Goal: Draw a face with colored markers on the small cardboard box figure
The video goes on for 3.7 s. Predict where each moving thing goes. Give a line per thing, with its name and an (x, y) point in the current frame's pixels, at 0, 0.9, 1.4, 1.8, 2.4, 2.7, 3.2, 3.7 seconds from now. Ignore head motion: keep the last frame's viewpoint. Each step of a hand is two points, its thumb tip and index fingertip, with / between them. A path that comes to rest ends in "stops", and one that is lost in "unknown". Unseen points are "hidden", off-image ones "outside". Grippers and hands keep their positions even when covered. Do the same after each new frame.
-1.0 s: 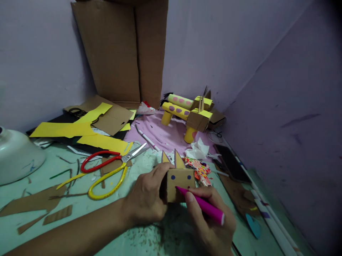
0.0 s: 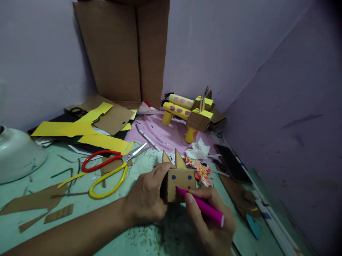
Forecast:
magenta marker: (202, 206) (201, 206) (219, 209) (203, 206) (203, 207) (243, 193) (245, 190) (257, 197)
left hand: (168, 195)/(175, 170) (168, 196)/(175, 169) (170, 197)/(176, 169) (166, 195)/(176, 169) (168, 195)/(175, 169) (179, 195)/(174, 167) (179, 194)/(172, 163) (180, 194)/(172, 163)
right hand: (188, 193)/(186, 198) (187, 194)/(185, 199) (203, 194)/(201, 199) (189, 195)/(187, 198) (191, 194)/(190, 197) (230, 178)/(225, 189) (239, 176)/(233, 190) (250, 186)/(239, 182)

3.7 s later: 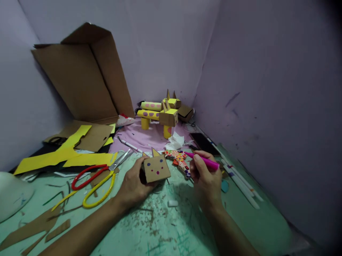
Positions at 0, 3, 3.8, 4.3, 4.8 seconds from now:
small cardboard box figure with ears: (156, 169) (154, 161) (156, 167) stops
magenta marker: (203, 161) (193, 161) (176, 178) stops
left hand: (159, 181)/(150, 160) (140, 181)/(133, 160) (149, 182)/(151, 159) stops
right hand: (196, 155)/(194, 156) (188, 158)/(185, 162) (168, 177)/(166, 173) (168, 178)/(165, 177) (167, 178)/(164, 177)

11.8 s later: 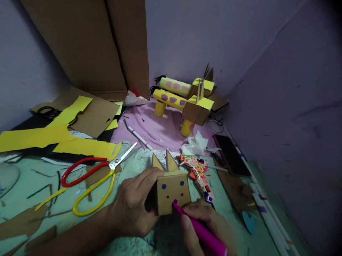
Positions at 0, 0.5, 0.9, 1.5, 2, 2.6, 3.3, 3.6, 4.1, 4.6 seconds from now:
right hand: (186, 214)/(183, 218) (188, 212)/(185, 214) (190, 210)/(188, 215) (190, 210)/(188, 216) (187, 216)/(185, 219) (190, 212)/(188, 216) (189, 213)/(188, 218) (190, 209)/(188, 216) stops

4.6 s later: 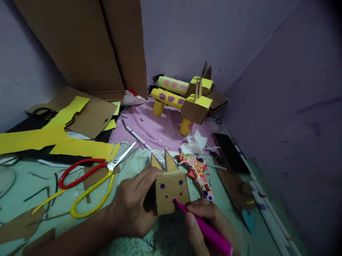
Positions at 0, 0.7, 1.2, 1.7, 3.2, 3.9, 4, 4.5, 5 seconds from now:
small cardboard box figure with ears: (171, 191) (171, 191) (171, 191) (169, 182) (170, 189) stops
magenta marker: (205, 227) (201, 227) (203, 229) (219, 218) (202, 224) (203, 221) (203, 221) (202, 225) (199, 226)
left hand: (158, 201)/(165, 175) (158, 200)/(165, 175) (158, 200)/(165, 175) (162, 196)/(159, 161) (157, 198)/(164, 170) stops
right hand: (189, 210)/(187, 214) (185, 213)/(185, 214) (188, 212)/(186, 217) (202, 201)/(199, 203) (186, 208)/(185, 212) (188, 206)/(185, 209) (188, 207)/(186, 211) (187, 209)/(185, 214) (185, 211)/(182, 214)

